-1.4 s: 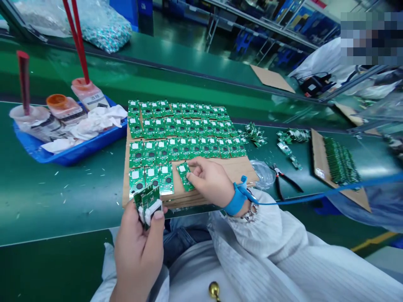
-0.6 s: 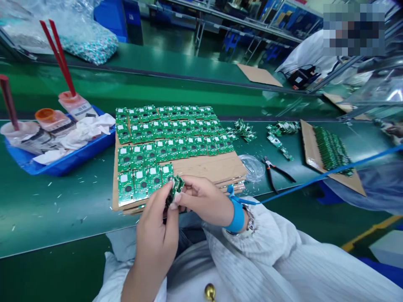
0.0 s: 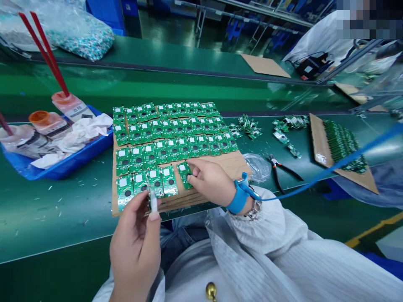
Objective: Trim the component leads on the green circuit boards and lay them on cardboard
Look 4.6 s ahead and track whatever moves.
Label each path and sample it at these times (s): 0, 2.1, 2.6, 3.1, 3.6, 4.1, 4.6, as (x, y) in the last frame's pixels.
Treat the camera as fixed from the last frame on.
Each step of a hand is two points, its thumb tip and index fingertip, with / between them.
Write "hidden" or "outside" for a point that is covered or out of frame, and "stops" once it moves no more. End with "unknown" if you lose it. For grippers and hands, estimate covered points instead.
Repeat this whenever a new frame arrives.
small stack of green circuit boards: (152, 200) (191, 169) stops
small stack of green circuit boards: (236, 130) (236, 130) (236, 130) (236, 130) (228, 127) (231, 126) (288, 134)
right hand: (190, 176)/(185, 168) (200, 176)/(194, 164) (253, 169)/(241, 160) (283, 146)/(271, 143) (306, 153)/(289, 151) (309, 158)/(291, 156) (271, 180)/(283, 159)

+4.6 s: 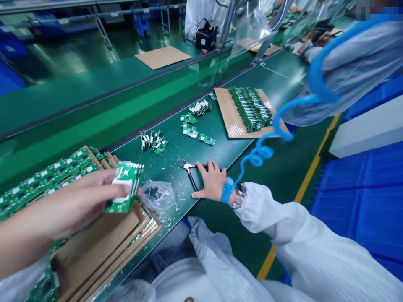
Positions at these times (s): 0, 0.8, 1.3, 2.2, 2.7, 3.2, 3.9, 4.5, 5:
black and orange cutting pliers: (191, 171) (194, 195) (181, 220) (176, 211) (177, 207) (179, 204) (187, 201) (182, 215) (180, 214)
small stack of green circuit boards: (125, 186) (150, 239) (148, 241) (147, 232) (151, 229) (155, 227) (158, 231) (151, 244) (149, 245)
left hand: (131, 182)/(131, 191) (154, 249)/(159, 232) (155, 246)/(151, 221) (155, 233)/(153, 213) unknown
right hand: (191, 194)/(197, 162) (189, 230)/(180, 201) (187, 220)/(175, 196) (184, 216)/(176, 191) (185, 217)/(177, 191) (191, 210)/(179, 192) (196, 213)/(187, 189) (189, 218)/(183, 192) (187, 216)/(181, 191)

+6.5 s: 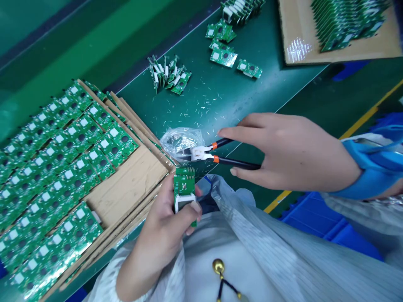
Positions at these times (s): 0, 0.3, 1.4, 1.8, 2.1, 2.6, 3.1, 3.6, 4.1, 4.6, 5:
black and orange cutting pliers: (218, 153) (221, 161) (215, 165) (213, 163) (217, 141) (224, 110) stops
small stack of green circuit boards: (184, 192) (181, 197) (185, 209) (185, 200) (190, 198) (177, 208) (129, 245) (66, 270) (78, 265) (85, 264) (85, 260)
green circuit board: hidden hidden hidden hidden hidden hidden (129, 245) (116, 208) (106, 211) (80, 230) (80, 230)
green circuit board: hidden hidden hidden hidden hidden hidden hidden hidden hidden (88, 254) (122, 192)
left hand: (201, 200)/(194, 185) (195, 207)/(184, 179) (202, 215)/(191, 187) (202, 205)/(191, 183) (204, 205)/(201, 192) (187, 211)/(172, 186) (140, 248)/(123, 223) (65, 280)/(69, 250) (82, 275)/(73, 250) (95, 266)/(80, 242) (90, 261)/(82, 239)
right hand: (229, 164)/(218, 137) (230, 168)/(221, 136) (226, 167)/(208, 142) (226, 168)/(212, 146) (232, 157)/(227, 146) (203, 163)/(199, 144) (115, 285)/(145, 255) (119, 205)/(118, 203) (116, 206)/(100, 195) (67, 286)/(94, 263) (125, 192)/(124, 187)

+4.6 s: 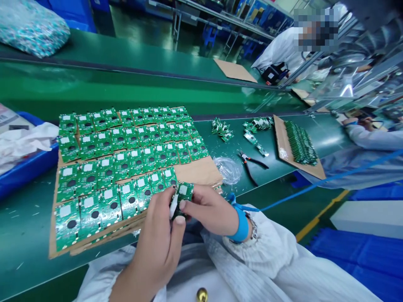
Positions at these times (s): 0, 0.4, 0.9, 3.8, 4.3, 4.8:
small stack of green circuit boards: (173, 206) (160, 207) (28, 260) hidden hidden hidden
green circuit board: (184, 197) (186, 175) (186, 177) hidden hidden hidden
small stack of green circuit boards: hidden hidden hidden (215, 123) (214, 123) (206, 124)
left hand: (179, 211)/(178, 187) (166, 209)/(163, 190) (44, 256)/(38, 243) (219, 119)/(212, 119) (223, 122)/(218, 119) (216, 126)/(210, 123)
right hand: (174, 210)/(177, 209) (190, 176)/(189, 172) (192, 179)/(186, 170) unknown

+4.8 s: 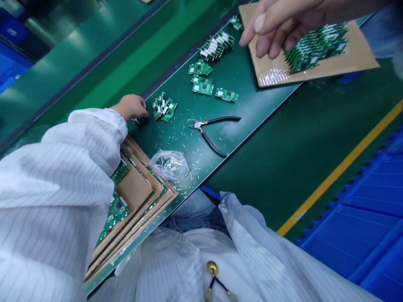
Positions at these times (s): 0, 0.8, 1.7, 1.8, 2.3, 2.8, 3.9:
small stack of green circuit boards: (140, 117) (145, 115) (137, 117) (136, 117) (152, 160) (142, 216) (127, 214)

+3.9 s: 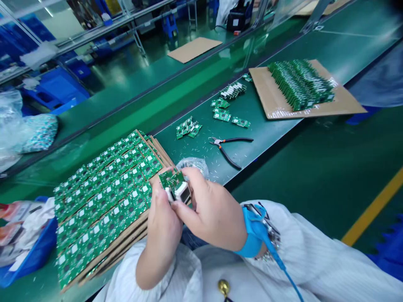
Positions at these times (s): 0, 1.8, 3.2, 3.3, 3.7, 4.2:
black and orange cutting pliers: (224, 145) (228, 142) (216, 175) (216, 174) (215, 173) (223, 172)
small stack of green circuit boards: (174, 185) (180, 185) (192, 192) (193, 192) (195, 191) (196, 197)
left hand: (159, 181)/(170, 173) (194, 184)/(182, 170) (201, 196)/(199, 180) (205, 195)/(202, 192) (203, 190)/(202, 189) (207, 203)/(208, 197)
right hand: (176, 200)/(174, 171) (232, 153)/(218, 154) (221, 176)/(217, 157) (223, 176)/(218, 160) (227, 180)/(217, 165) (232, 175)/(223, 155)

